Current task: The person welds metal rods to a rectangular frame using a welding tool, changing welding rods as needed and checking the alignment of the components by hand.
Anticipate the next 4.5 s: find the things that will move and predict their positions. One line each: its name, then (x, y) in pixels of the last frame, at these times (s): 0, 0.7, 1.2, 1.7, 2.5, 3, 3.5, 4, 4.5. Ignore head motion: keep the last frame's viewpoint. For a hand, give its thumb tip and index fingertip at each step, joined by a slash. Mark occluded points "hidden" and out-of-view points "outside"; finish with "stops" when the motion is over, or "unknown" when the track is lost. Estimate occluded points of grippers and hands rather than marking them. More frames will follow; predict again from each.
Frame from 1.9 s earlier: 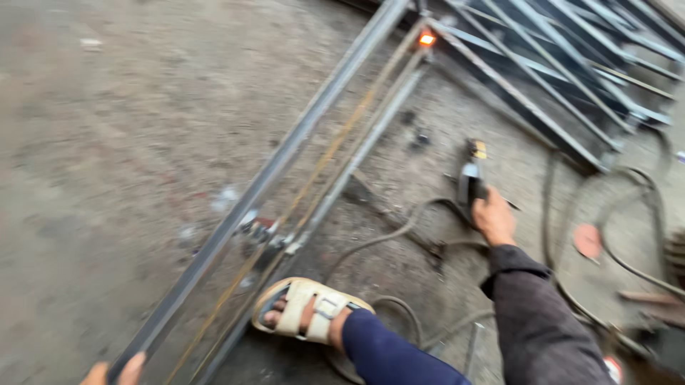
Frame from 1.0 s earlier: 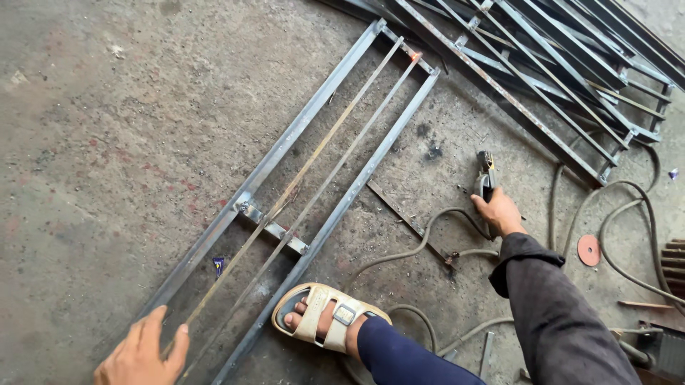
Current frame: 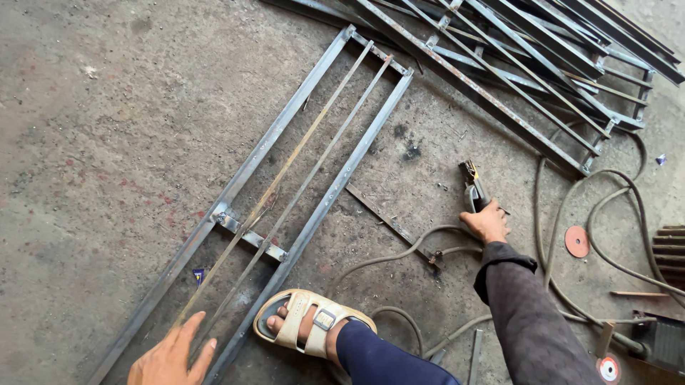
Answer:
welding electrode holder: (474, 192) (470, 185) (431, 232) hidden hidden (338, 327) outside outside outside
left hand: (211, 345)/(199, 309) (197, 348)/(184, 321) outside outside outside outside outside outside outside
right hand: (463, 216)/(497, 200) (461, 195)/(483, 193) (408, 259)/(426, 229) (358, 335)/(339, 309) (350, 345)/(335, 327) outside/(304, 381) outside outside/(257, 361) outside

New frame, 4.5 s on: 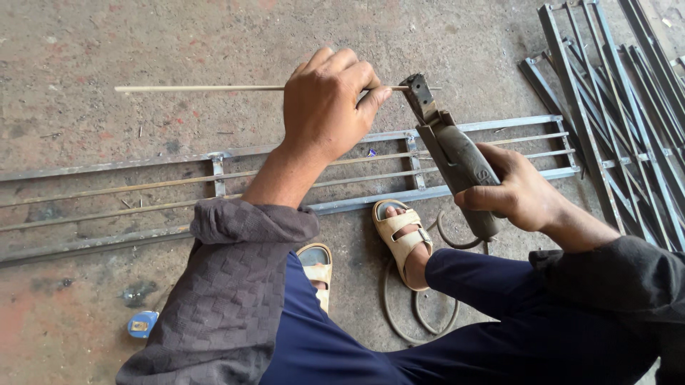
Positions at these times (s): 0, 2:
welding electrode holder: (455, 155) (524, 118)
welding rod: (273, 88) (377, 43)
left hand: (389, 94)/(370, 94) (308, 31)/(283, 49)
right hand: (465, 197)/(460, 152) (564, 160)/(544, 110)

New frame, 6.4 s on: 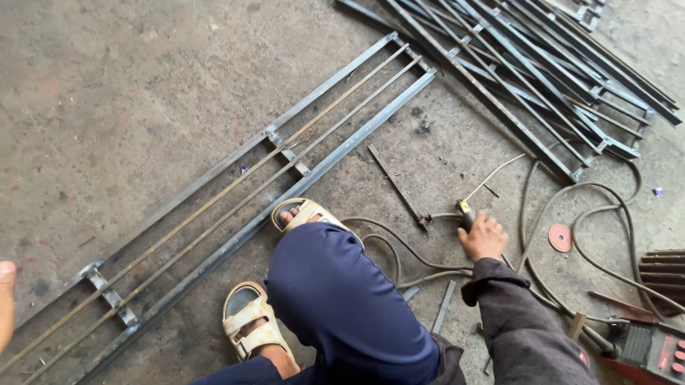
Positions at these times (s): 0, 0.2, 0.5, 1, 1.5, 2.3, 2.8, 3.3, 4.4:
long rectangular steel frame with two rods: (219, 209) (219, 209) (219, 209) (219, 209) (219, 209) (188, 243) (207, 236) (203, 225) (259, 182)
flat metal strip with ground cable: (396, 186) (396, 186) (396, 186) (396, 186) (396, 186) (396, 186) (396, 186) (396, 186) (386, 164)
right hand: (459, 232)/(481, 214) (438, 226)/(455, 205) (406, 204)/(416, 179) (275, 203)/(267, 183) (283, 219)/(276, 205) (250, 240)/(258, 210) (223, 215)/(240, 196) (228, 192)/(218, 170) (380, 170)/(394, 164)

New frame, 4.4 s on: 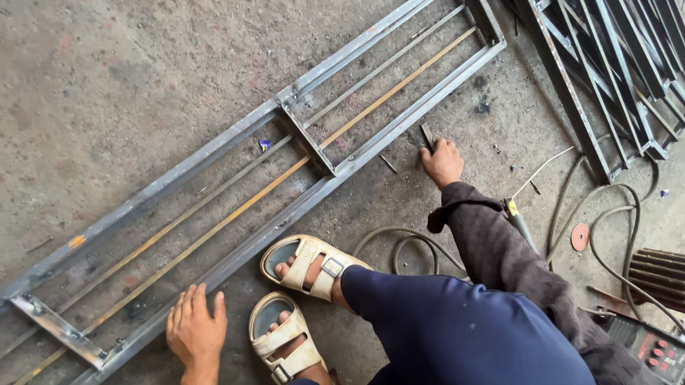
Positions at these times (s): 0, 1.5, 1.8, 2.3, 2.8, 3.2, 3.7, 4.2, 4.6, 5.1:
welding electrode holder: (520, 225) (522, 231) (580, 195) (560, 124) (535, 148) (535, 149) (534, 149) (542, 143) stops
welding rod: (541, 168) (554, 176) (595, 105) (554, 44) (541, 61) (544, 64) stops
right hand: (423, 148)/(438, 142) (513, 247)/(529, 247) (550, 219)/(555, 215) (533, 144)/(530, 150) (515, 167)/(525, 165) (513, 167)/(520, 167) (514, 169)/(521, 169) (520, 163)/(528, 161) (522, 166)/(529, 165) (520, 169)/(526, 166)

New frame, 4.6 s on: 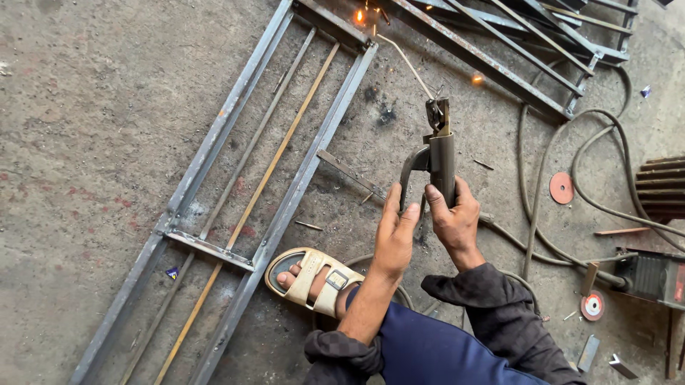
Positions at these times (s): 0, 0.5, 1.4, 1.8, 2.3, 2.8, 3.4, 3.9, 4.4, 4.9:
welding rod: (408, 64) (408, 69) (408, 77) (406, 75) (408, 69) (406, 76) stops

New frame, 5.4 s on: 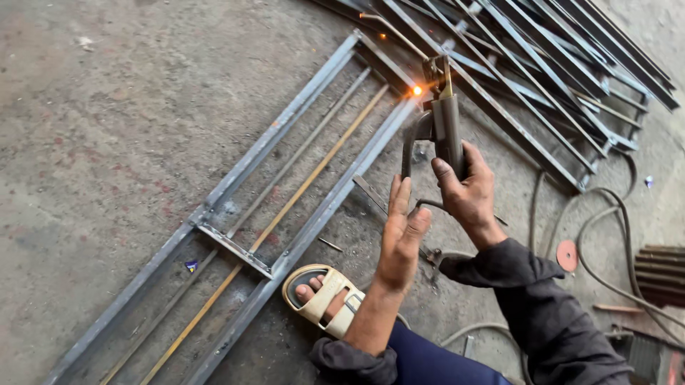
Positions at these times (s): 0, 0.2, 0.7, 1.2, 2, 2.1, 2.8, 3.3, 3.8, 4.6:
welding electrode holder: (445, 123) (425, 116) (427, 115) (423, 116) stops
welding rod: (398, 34) (382, 39) (387, 37) (387, 46) (389, 48) (389, 49) (392, 46) (386, 50) stops
left hand: (426, 213)/(409, 179) (394, 194)/(390, 166) (384, 186)/(394, 163) (385, 189)/(385, 163) (379, 187)/(388, 162) stops
right hand: (437, 161)/(449, 142) (417, 152)/(429, 136) (418, 149)/(432, 134) (414, 149)/(427, 134) (412, 150)/(427, 136) stops

